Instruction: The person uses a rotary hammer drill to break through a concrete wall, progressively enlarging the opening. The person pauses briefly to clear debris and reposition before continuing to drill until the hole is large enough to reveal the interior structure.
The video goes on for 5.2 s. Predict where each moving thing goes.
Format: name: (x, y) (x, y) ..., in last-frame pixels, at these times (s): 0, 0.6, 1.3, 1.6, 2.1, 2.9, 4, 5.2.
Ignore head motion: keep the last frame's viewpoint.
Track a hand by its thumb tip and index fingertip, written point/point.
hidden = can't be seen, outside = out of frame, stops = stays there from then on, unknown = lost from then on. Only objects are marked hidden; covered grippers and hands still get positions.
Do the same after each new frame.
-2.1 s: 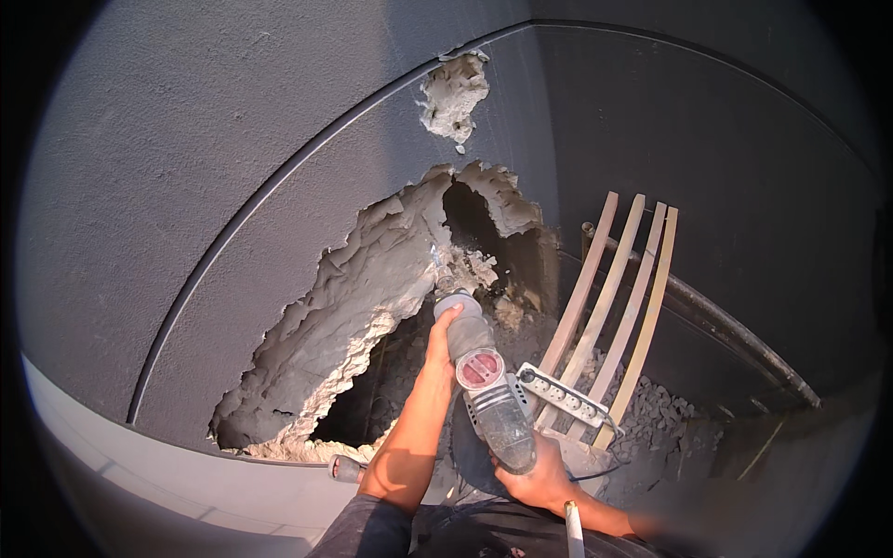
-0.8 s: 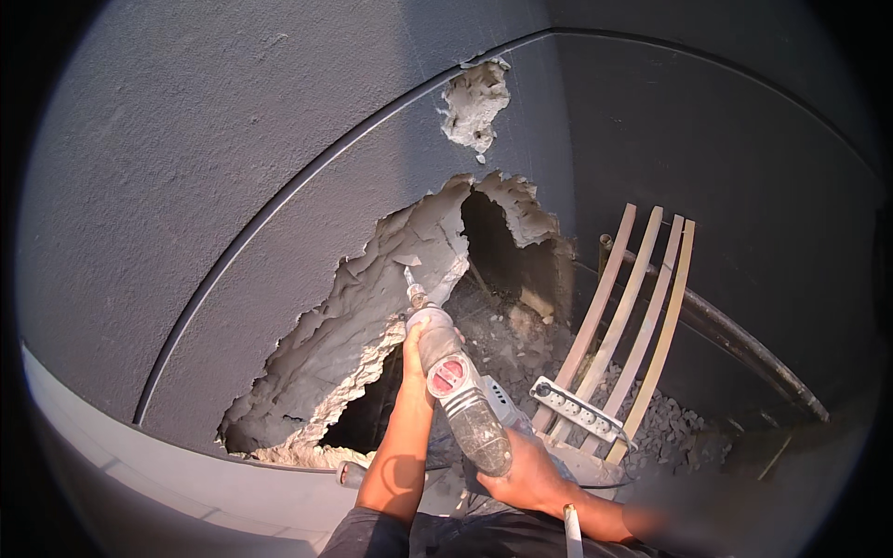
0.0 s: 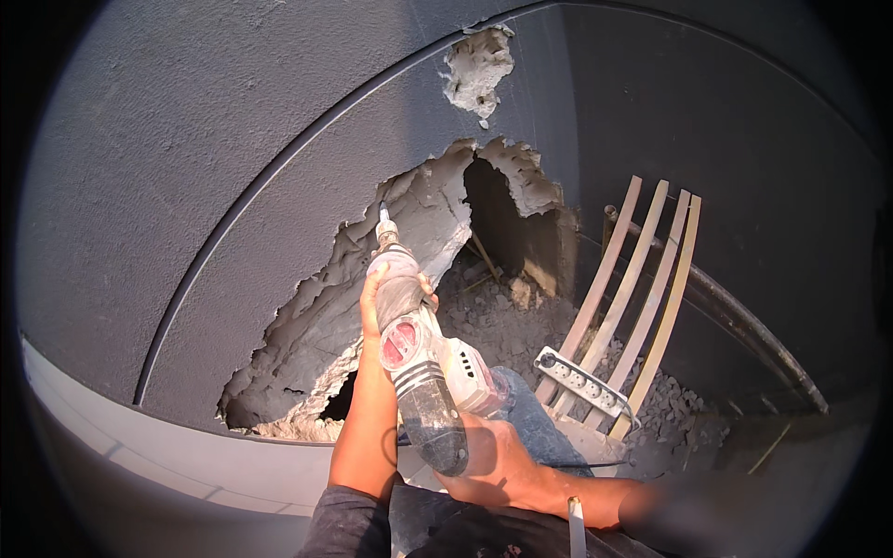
gray and red rotary hammer drill: (412, 350) (428, 322) (397, 391) (374, 372) (404, 366) (463, 418) (346, 325) (435, 382)
left hand: (381, 265)/(414, 273) (397, 256)/(428, 267) (357, 301)/(397, 308) (344, 294)/(388, 297) (365, 289)/(401, 294) (391, 348)/(409, 346) (302, 278)/(339, 262) (379, 314)/(402, 314)
right hand: (435, 460)/(438, 414) (450, 427)/(461, 386) (433, 506)/(440, 466) (406, 479)/(411, 451) (436, 465)/(441, 428) (521, 508)/(519, 482) (364, 430)/(376, 404) (485, 469)/(484, 459)

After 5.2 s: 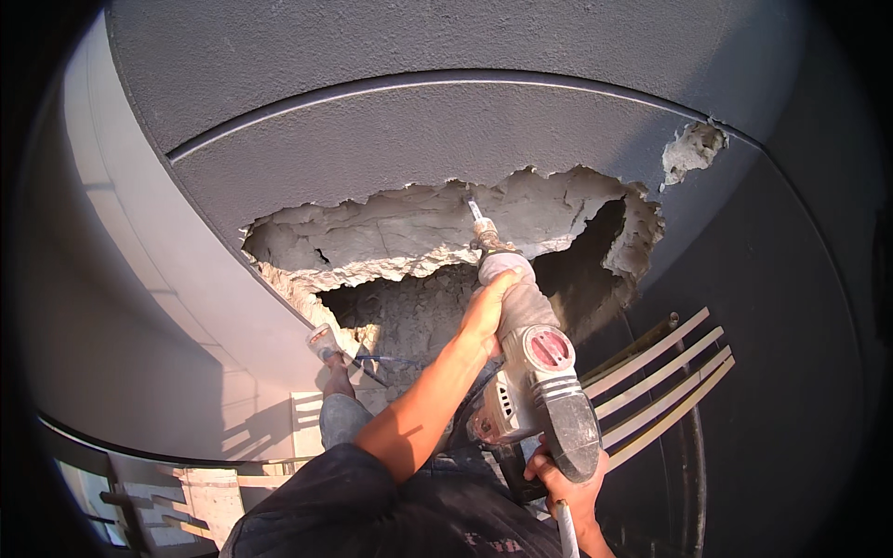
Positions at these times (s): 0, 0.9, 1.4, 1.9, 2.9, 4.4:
gray and red rotary hammer drill: (536, 357) (509, 348) (460, 353) (473, 279) (465, 356) (435, 269)
left hand: (516, 266)/(526, 278) (491, 267)/(504, 276) (413, 269)/(427, 277) (422, 211)/(439, 218) (424, 283)/(434, 288) (392, 220)/(417, 225)
right hand: (539, 456)/(540, 447) (520, 445)/(520, 431) (497, 449)/(493, 439) (552, 343)/(542, 330) (508, 446)/(502, 426) (486, 318)/(481, 312)

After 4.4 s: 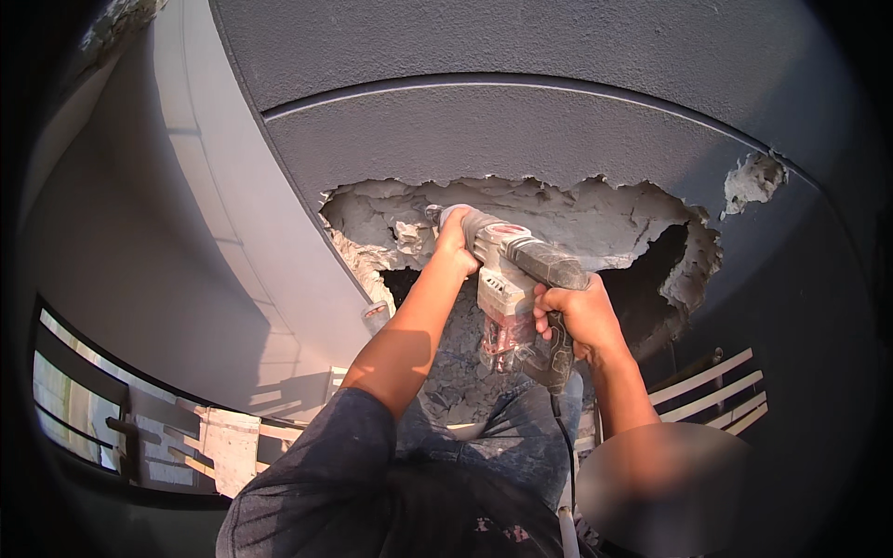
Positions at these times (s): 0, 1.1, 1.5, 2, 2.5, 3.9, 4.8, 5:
gray and red rotary hammer drill: (505, 257) (376, 425) (368, 406) (370, 407) (367, 406) (369, 406) (375, 410) (375, 410)
left hand: (472, 208)/(494, 218) (343, 389)/(363, 386) (344, 379)/(367, 376) (346, 378)/(365, 380) (351, 380)/(365, 385) (355, 384)/(369, 384) (345, 379)/(366, 377) (344, 380)/(365, 376)
right hand: (545, 305)/(541, 300) (409, 464)/(410, 449) (401, 458)/(404, 436) (402, 455)/(398, 420) (403, 454)/(389, 415) (401, 449)/(390, 413) (403, 452)/(400, 411) (402, 453)/(403, 421)

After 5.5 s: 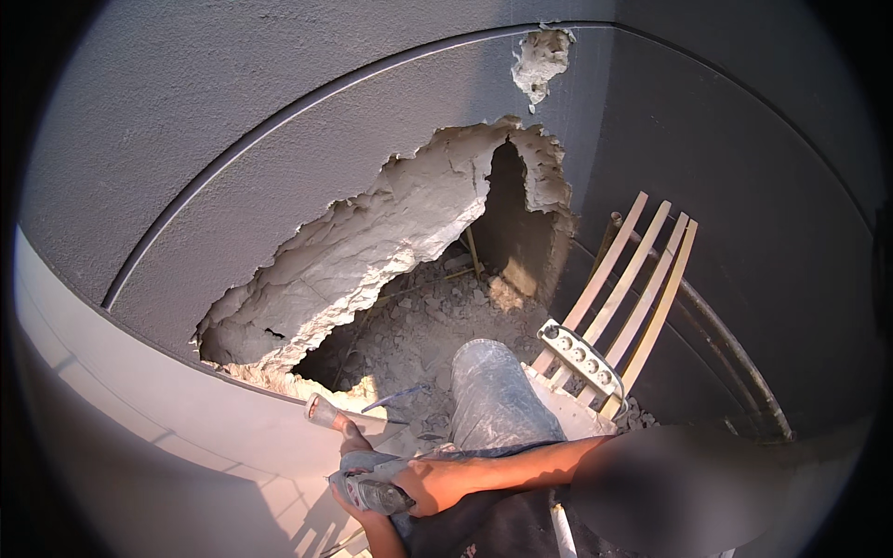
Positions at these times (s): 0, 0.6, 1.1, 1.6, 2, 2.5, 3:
gray and red rotary hammer drill: (368, 491) (378, 492) (379, 487) (367, 489) (367, 476) (560, 332) (645, 314)
left hand: (328, 485)/(344, 471) (333, 486)/(348, 469) (334, 485)/(348, 468) (329, 482)/(344, 469) (321, 472)/(339, 459) (482, 317)/(503, 313) (597, 291)/(600, 300)
right hand: (417, 510)/(379, 480) (422, 508)/(400, 481) (416, 506)/(409, 486) (411, 508)/(388, 481) (420, 488)/(412, 471) (630, 349)/(627, 339) (686, 315)/(689, 314)

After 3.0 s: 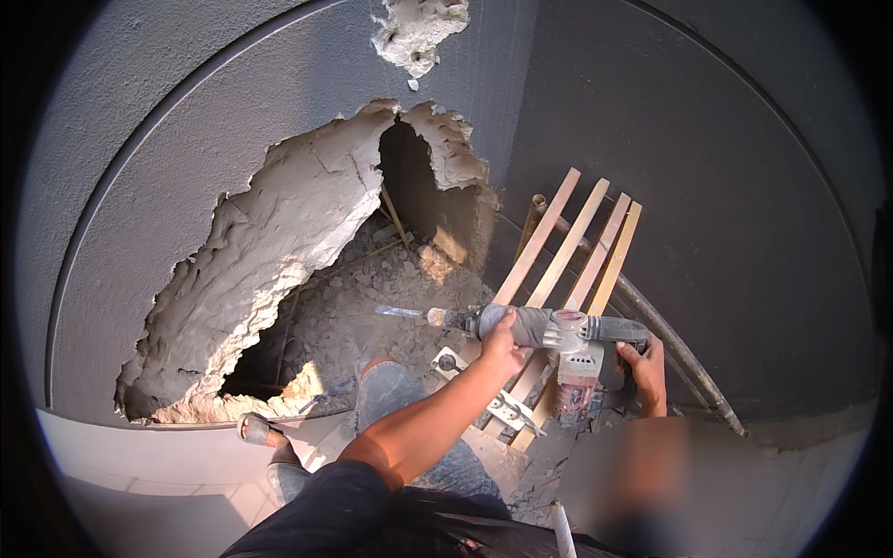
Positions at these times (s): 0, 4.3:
gray and red rotary hammer drill: (569, 336) (514, 312)
left hand: (511, 306)/(517, 312) (115, 174)/(80, 123)
right hand: (620, 342)/(625, 338) (506, 375)/(522, 363)

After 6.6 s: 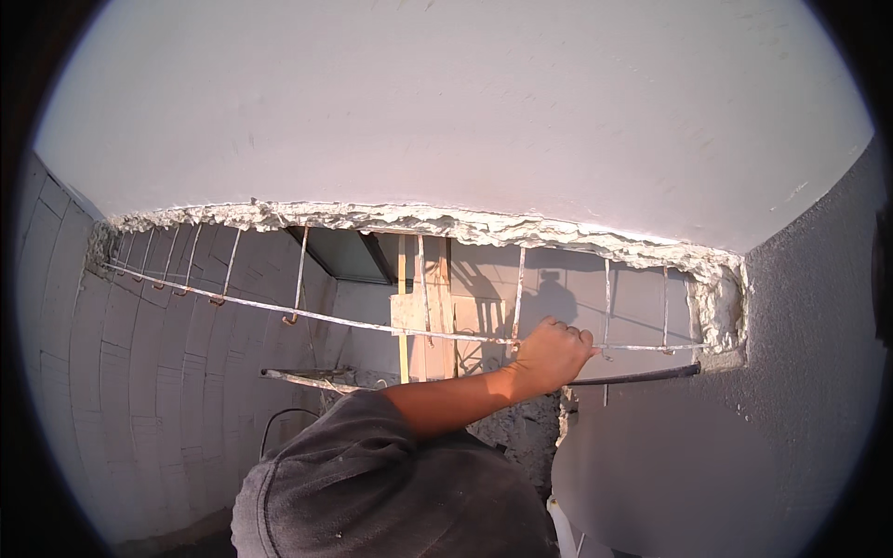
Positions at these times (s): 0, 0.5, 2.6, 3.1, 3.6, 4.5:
left hand: (594, 354)/(571, 349) (603, 340)/(580, 334) (583, 339)/(554, 338) (575, 339)/(546, 343) (579, 325)/(550, 319) (589, 303)/(564, 282)
right hand: outside (680, 536)/outside unknown

